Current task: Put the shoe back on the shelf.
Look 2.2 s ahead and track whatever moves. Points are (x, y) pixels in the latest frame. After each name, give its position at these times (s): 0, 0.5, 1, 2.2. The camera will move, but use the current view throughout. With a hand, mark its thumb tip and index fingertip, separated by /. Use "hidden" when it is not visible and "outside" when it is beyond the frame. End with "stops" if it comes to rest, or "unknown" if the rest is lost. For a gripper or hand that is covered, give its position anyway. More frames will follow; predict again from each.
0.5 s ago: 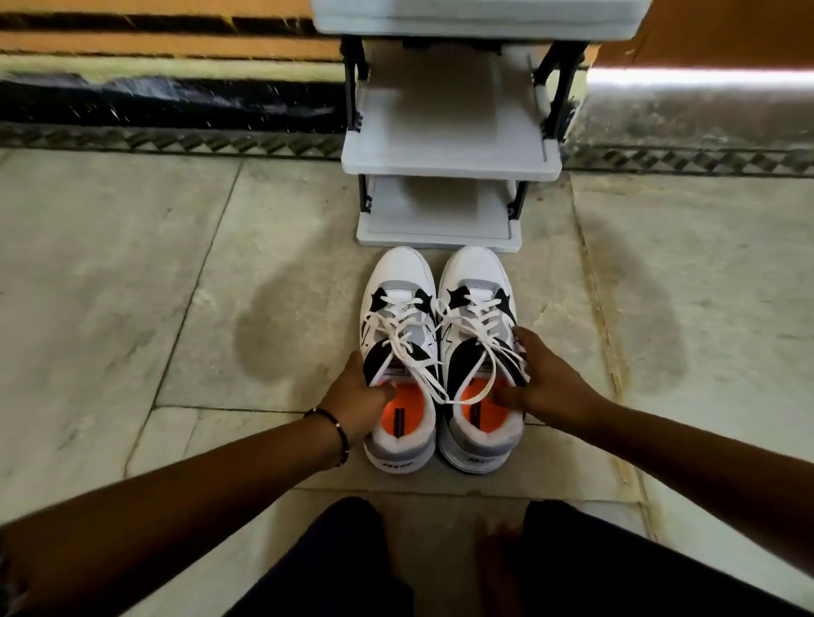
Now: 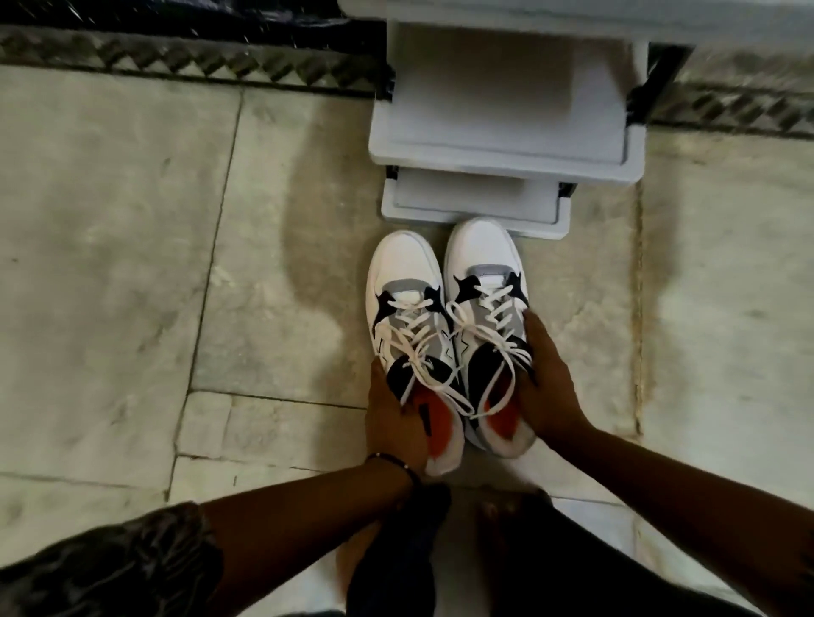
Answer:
white and black sneaker (left foot): (412, 349) (415, 368) hidden hidden
white and black sneaker (right foot): (488, 335) (585, 369) hidden hidden
left hand: (410, 380)/(390, 355) (392, 450)/(371, 367) unknown
right hand: (506, 356)/(527, 313) (622, 426)/(643, 339) unknown

